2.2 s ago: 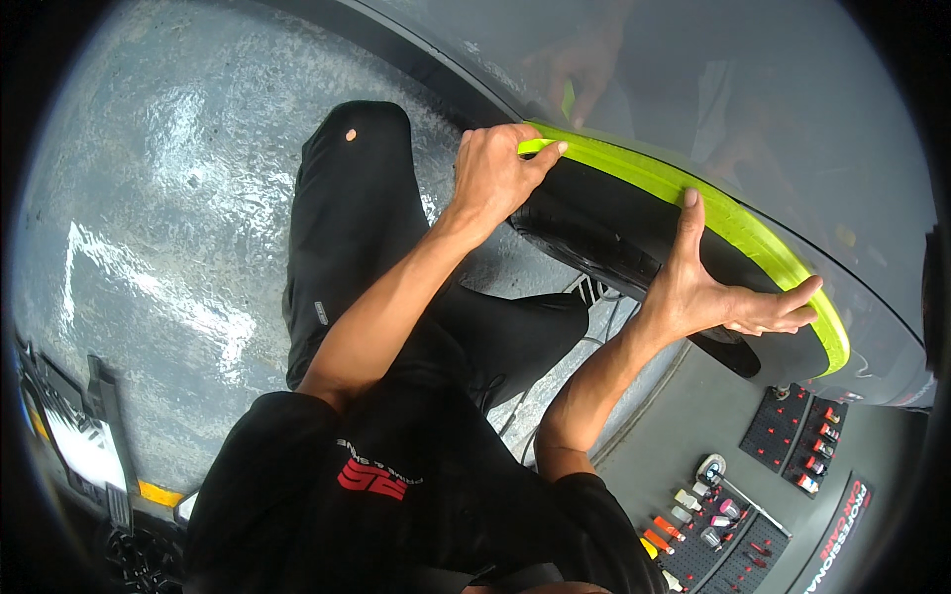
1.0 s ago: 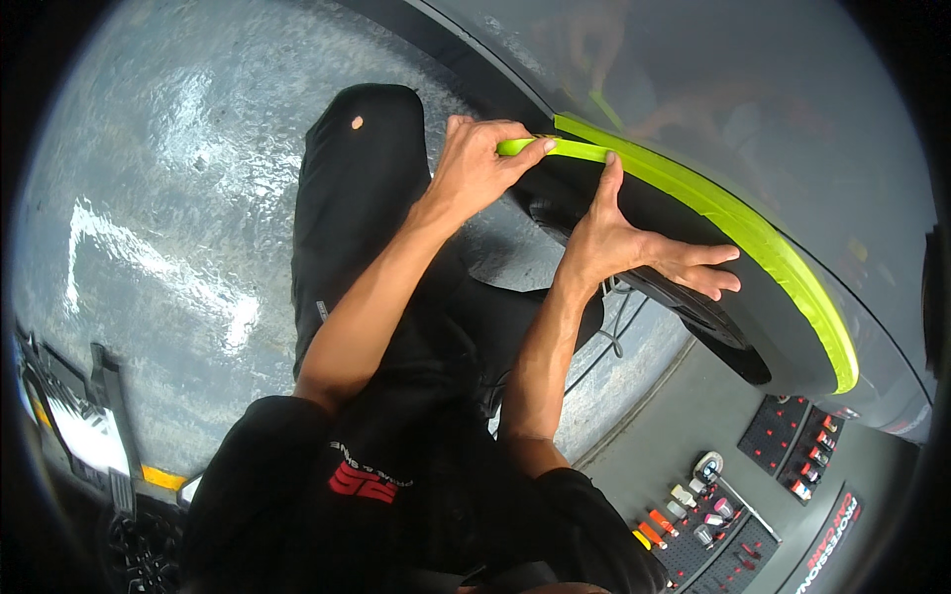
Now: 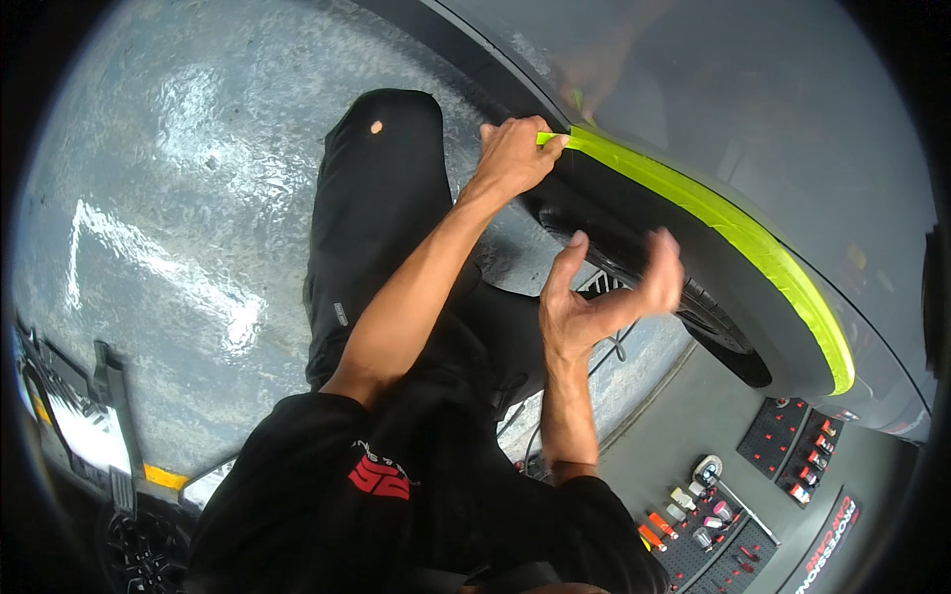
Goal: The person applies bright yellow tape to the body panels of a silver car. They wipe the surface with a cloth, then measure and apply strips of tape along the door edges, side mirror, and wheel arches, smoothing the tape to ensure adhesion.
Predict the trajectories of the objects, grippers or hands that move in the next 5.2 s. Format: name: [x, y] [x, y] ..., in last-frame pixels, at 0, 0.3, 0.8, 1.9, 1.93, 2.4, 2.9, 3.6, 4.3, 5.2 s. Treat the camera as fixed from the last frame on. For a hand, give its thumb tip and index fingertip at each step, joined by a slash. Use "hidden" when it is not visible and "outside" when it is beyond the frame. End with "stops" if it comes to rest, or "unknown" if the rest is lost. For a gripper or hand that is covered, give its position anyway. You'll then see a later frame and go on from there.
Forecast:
roll of yellow tape: [544, 140] [552, 138] [543, 137] [495, 167] [497, 171] [471, 185] [521, 238] [523, 223] [586, 274] [837, 466]
long yellow tape strip: [721, 221] [726, 223] [724, 218] [832, 411] stops
left hand: [569, 140]/[548, 141] [566, 140]/[555, 135] [560, 140]/[553, 131] [508, 157]/[501, 154] [509, 159]/[502, 157] [487, 180]/[480, 175] [527, 244]/[532, 227] [531, 236]/[536, 212] [576, 278]/[594, 243] [818, 485]/[849, 468]
right hand: [579, 233]/[675, 228] [564, 210]/[587, 146] [566, 202]/[578, 132] [733, 291]/[805, 275] [749, 302]/[816, 292] [779, 342]/[796, 346] [802, 349]/[814, 350] [773, 250]/[839, 275] [721, 272]/[777, 262] [777, 543]/[817, 507]

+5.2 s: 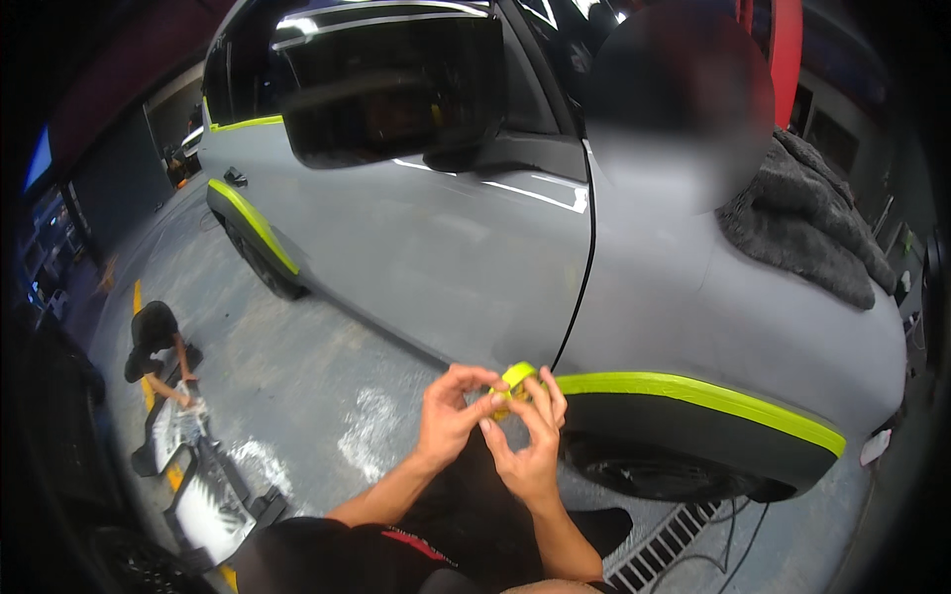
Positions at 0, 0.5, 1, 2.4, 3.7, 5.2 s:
roll of yellow tape: [514, 388] [549, 257] [611, 231] [582, 239] [559, 236] [602, 586]
short yellow tape strip: hidden [539, 274] [588, 215] [563, 188] [557, 191] [550, 172]
left hand: [498, 397]/[493, 378] [540, 247]/[538, 216] [574, 178]/[567, 182] [560, 161]/[557, 156] [560, 205]/[558, 174] [548, 229]/[589, 194]
right hand: [480, 421]/[495, 400] [527, 309]/[539, 310] [591, 228]/[579, 259] [571, 208]/[567, 231] [568, 213]/[559, 233] [611, 548]/[608, 552]

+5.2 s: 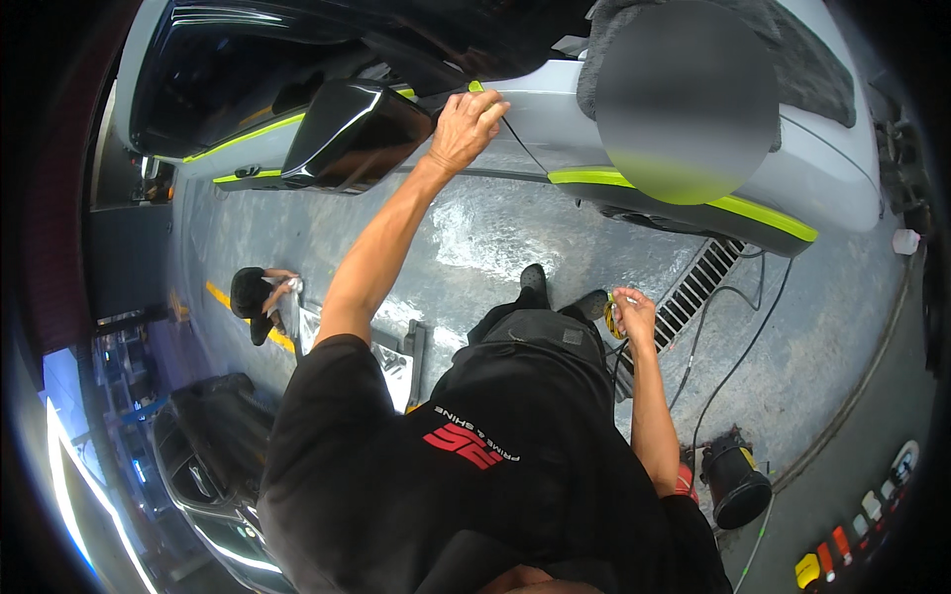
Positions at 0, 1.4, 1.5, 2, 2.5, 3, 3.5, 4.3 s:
roll of yellow tape: [614, 316] [482, 97] [480, 96] hidden hidden hidden hidden [479, 139]
short yellow tape strip: [475, 88] [424, 66] [422, 64] [423, 57] stops
left hand: [494, 118]/[506, 101] [385, 42]/[371, 30] [386, 42]/[372, 29] [389, 39]/[370, 28] [383, 47]/[382, 32] [441, 122]/[451, 76] [441, 123]/[448, 83] unknown
right hand: [613, 290]/[614, 292] [469, 90]/[480, 98] [466, 85]/[478, 93] [461, 80]/[474, 87] [461, 74]/[478, 87] [468, 85]/[482, 86] [477, 87]/[501, 97] [481, 89]/[481, 95]

